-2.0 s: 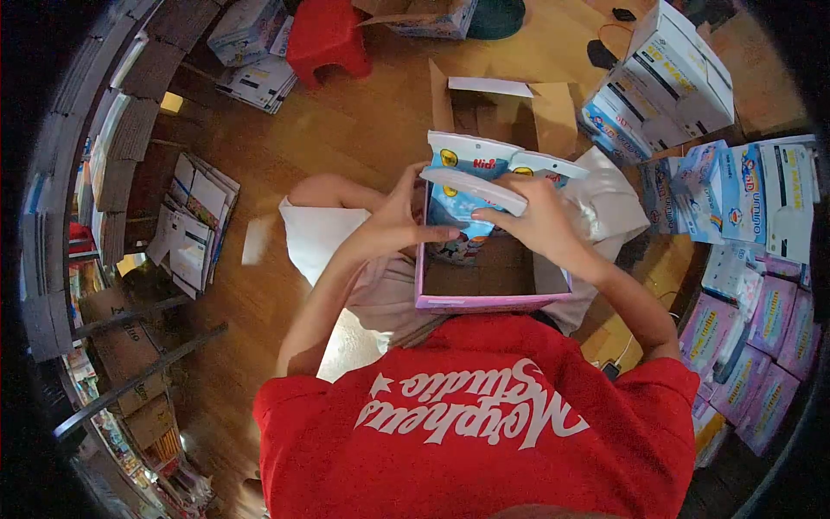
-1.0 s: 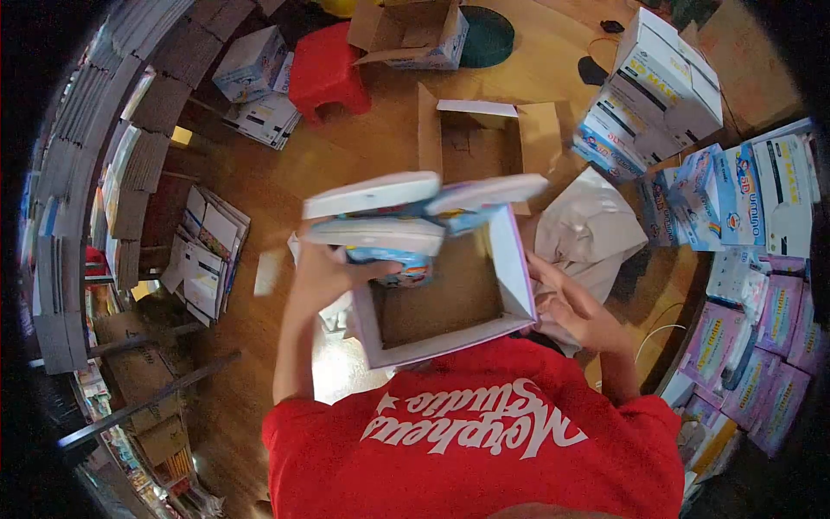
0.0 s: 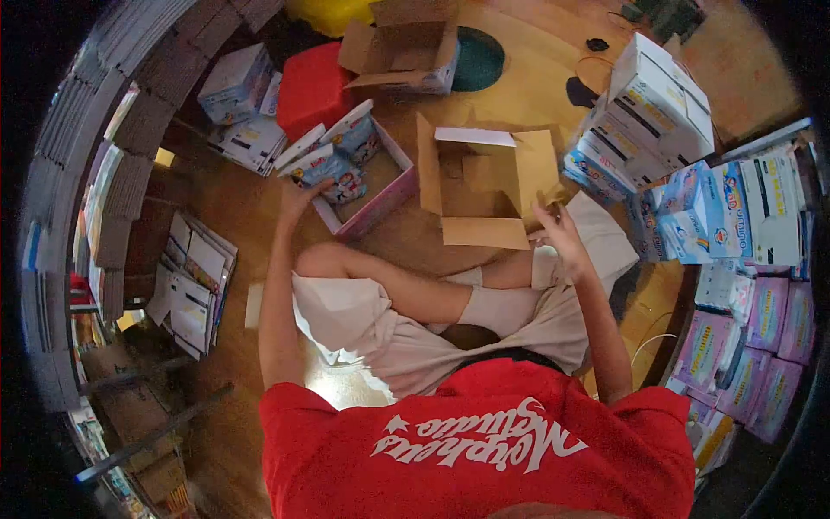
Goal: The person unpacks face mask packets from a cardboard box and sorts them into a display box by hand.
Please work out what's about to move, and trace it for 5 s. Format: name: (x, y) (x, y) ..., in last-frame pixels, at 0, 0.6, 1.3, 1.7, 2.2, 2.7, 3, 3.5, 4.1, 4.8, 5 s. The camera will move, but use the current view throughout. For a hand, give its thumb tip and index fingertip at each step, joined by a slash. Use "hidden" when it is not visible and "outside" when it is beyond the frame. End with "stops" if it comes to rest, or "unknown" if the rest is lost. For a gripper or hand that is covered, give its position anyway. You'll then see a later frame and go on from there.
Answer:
white cardboard mask carton: (484, 182) (532, 75) (523, 48) stops
white cardboard mask carton: (663, 91) (663, 91) (658, 88) (662, 92) (660, 89) (617, 104) (499, 200) (487, 213) (485, 214) (487, 220) (491, 225)
left hand: (333, 182)/(312, 161) (364, 195)/(360, 195) (366, 191)/(364, 184) (364, 191)/(366, 184) (363, 192)/(367, 185) (365, 188)/(365, 174) (454, 222)/(448, 187) (499, 204)/(478, 169) (483, 194)/(475, 173) (469, 149)/(460, 154) (460, 144)/(448, 136)
right hand: (534, 207)/(541, 203) (554, 94)/(548, 99) (652, 122)/(669, 80) (659, 126)/(673, 98) (659, 113)/(669, 70) (620, 161)/(629, 95) (506, 235)/(490, 201) (511, 264)/(507, 225) (498, 259)/(485, 214) (528, 259)/(528, 244) (532, 292)/(536, 279)

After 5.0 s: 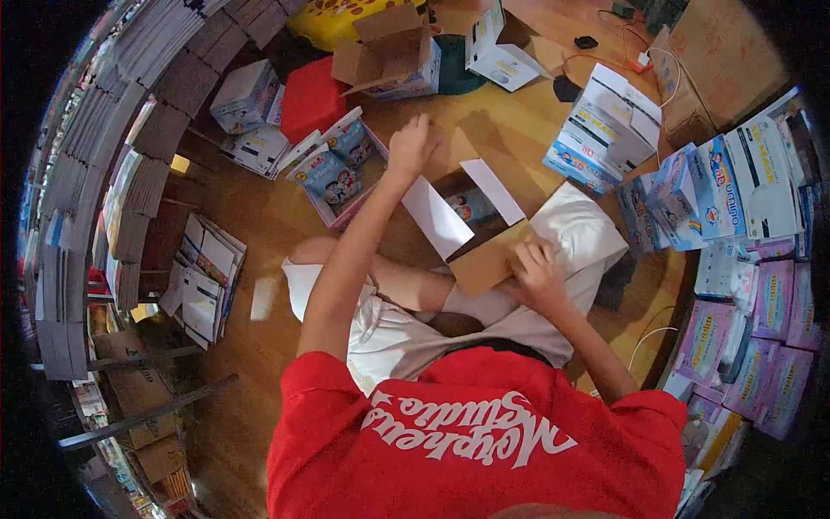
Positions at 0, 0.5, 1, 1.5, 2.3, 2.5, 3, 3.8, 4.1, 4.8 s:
white cardboard mask carton: (469, 214) (457, 209) (448, 208) (471, 216) (484, 202) (479, 200) (479, 204) (425, 197) stops
blue kids mask packet: (469, 205) (469, 205) (428, 217) (445, 203) (576, 172) (573, 171) (592, 194) (385, 235) (314, 160) (333, 151)
left hand: (438, 141)/(428, 135) (425, 190)/(410, 148) (420, 216)/(400, 162) (422, 181)/(421, 161) (456, 146)/(459, 135) (481, 220)/(479, 217) (483, 228)/(480, 223) (419, 292)/(409, 229) (318, 194)/(298, 177) (315, 188)/(303, 168)
right hand: (509, 276)/(512, 263) (506, 211)/(506, 190) (468, 208)/(454, 188) (508, 220)/(502, 184) (580, 212)/(590, 193) (577, 212)/(589, 192) (581, 240)/(585, 221) (454, 227)/(427, 163) (364, 141)/(357, 119) (349, 131)/(340, 116)

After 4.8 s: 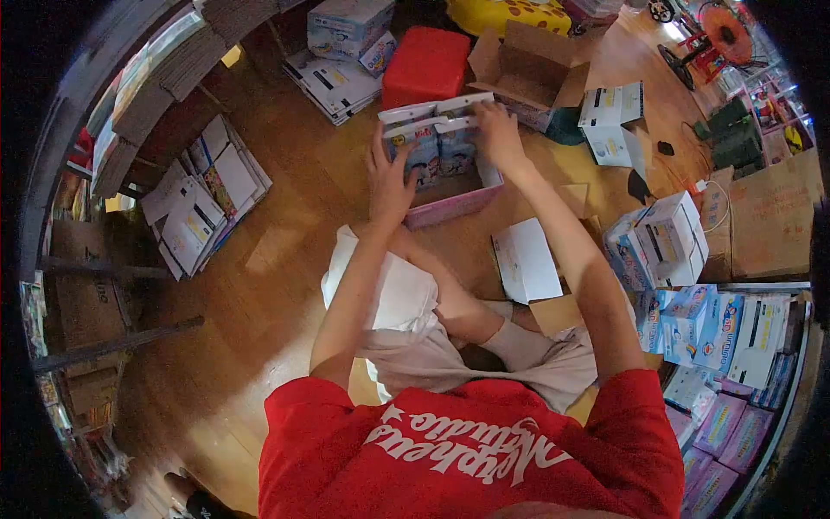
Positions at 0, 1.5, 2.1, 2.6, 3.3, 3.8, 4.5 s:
white cardboard mask carton: (545, 259) (549, 257) (651, 64) (597, 109) stops
white cardboard mask carton: (672, 237) (672, 237) (672, 237) (679, 239) (679, 234) (535, 258) (538, 265)
left hand: (415, 171)/(416, 144) (392, 159)/(381, 144) (383, 166)/(368, 144) (383, 165)/(363, 143) (380, 168)/(360, 146) (534, 258)/(540, 229) (543, 263)/(562, 206)
right hand: (474, 130)/(476, 111) (582, 264)/(597, 236) (702, 141)/(680, 128) (673, 258)/(694, 234) (665, 259)/(692, 232) (545, 284)/(537, 262) (545, 296)/(539, 277)

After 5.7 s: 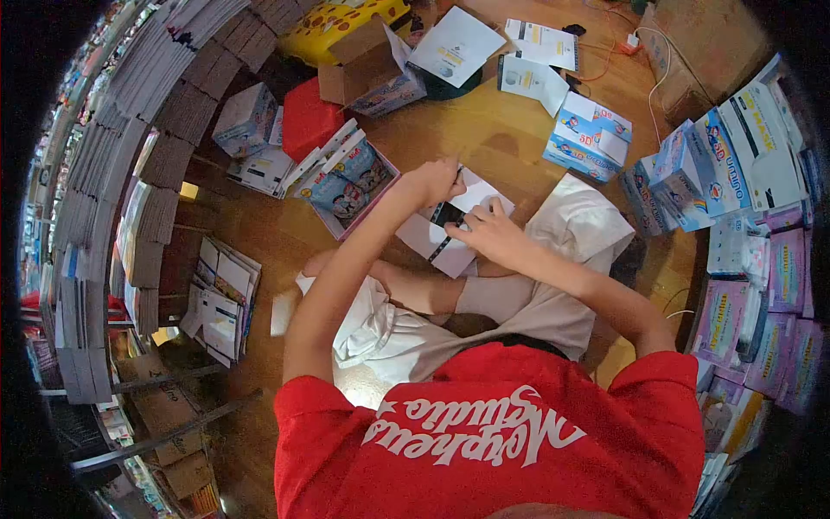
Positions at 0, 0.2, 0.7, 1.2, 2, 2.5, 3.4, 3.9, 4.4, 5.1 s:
white cardboard mask carton: (454, 221) (457, 215) (482, 213) (468, 211) (494, 201) (479, 195) (442, 209) (442, 209) (442, 209) (500, 135)
blue kids mask packet: hidden (461, 207) (461, 207) (461, 207) (461, 207) (469, 197) (289, 173) (341, 180) (361, 170) (361, 170)
left hand: (459, 183)/(450, 165) (456, 163)/(451, 157) (460, 143)/(446, 125) (434, 245)/(433, 171) (464, 217)/(456, 185) (460, 216)/(448, 182) (333, 193)/(315, 182) (346, 207)/(343, 194) (354, 202)/(353, 188) (363, 201)/(352, 180)
right hand: (470, 236)/(453, 232) (482, 249)/(472, 244) (526, 269)/(521, 263) (510, 214)/(518, 174) (545, 192)/(543, 179) (500, 221)/(481, 210) (343, 140)/(330, 131) (357, 167)/(355, 149) (401, 152)/(407, 113) (554, 140)/(555, 135)

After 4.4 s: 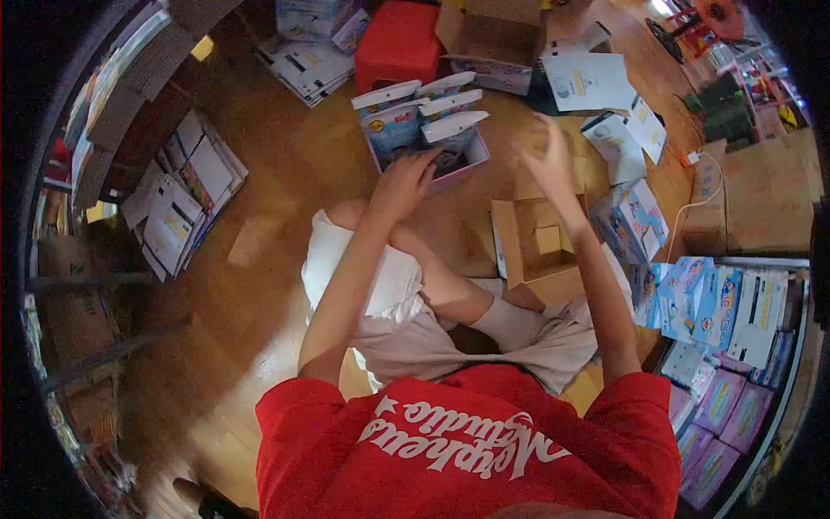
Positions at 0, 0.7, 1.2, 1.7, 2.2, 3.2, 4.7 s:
white cardboard mask carton: (542, 243) (596, 192) (653, 83) (626, 70) stops
blue cardboard mask carton: (633, 221) (633, 221) (633, 221) (628, 218) (520, 226) (521, 238) (526, 232)
blue kids mask packet: hidden hidden hidden hidden hidden (546, 243) (550, 281)
left hand: (431, 168)/(436, 150) (443, 172)/(441, 142) (442, 174)/(439, 149) (444, 175)/(442, 149) (458, 194)/(470, 171) (538, 184)/(521, 174) (491, 267)/(512, 213)
right hand: (510, 148)/(538, 116) (626, 219)/(626, 214) (671, 157)/(669, 149) (616, 245)/(642, 206) (522, 269)/(533, 227) (542, 302)/(542, 290) (561, 295)/(559, 260)

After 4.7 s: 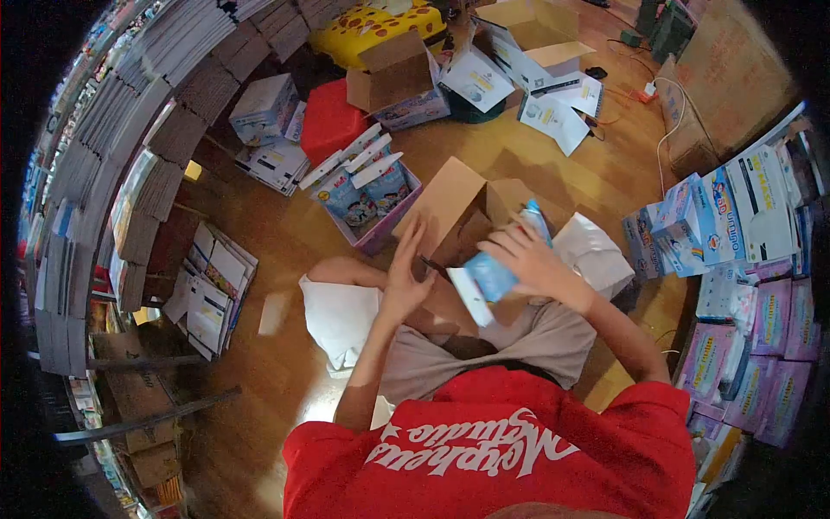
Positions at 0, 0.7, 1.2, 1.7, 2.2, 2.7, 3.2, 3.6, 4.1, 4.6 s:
blue cardboard mask carton: (473, 234) (467, 202) (386, 29) (366, 75) stops
blue kids mask packet: (499, 266) (636, 290) (617, 286) (422, 251) (361, 204) (340, 197) (343, 201) (347, 211) (343, 208) (343, 204)
left hand: (432, 272)/(424, 221) (460, 220)/(422, 167) (489, 158)/(466, 110) (403, 306)/(403, 259) (328, 211)/(285, 188) (341, 234)/(309, 203) (354, 230)/(308, 191) (359, 227)/(305, 190) (343, 227)/(316, 201) (357, 205)/(356, 192)
right hand: (514, 275)/(489, 244) (609, 301)/(633, 280) (595, 298)/(614, 268) (447, 235)/(442, 165) (389, 194)/(379, 178) (353, 172)/(332, 165) (355, 173)/(342, 174) (357, 190)/(344, 188) (373, 186)/(347, 171) (479, 229)/(476, 208)

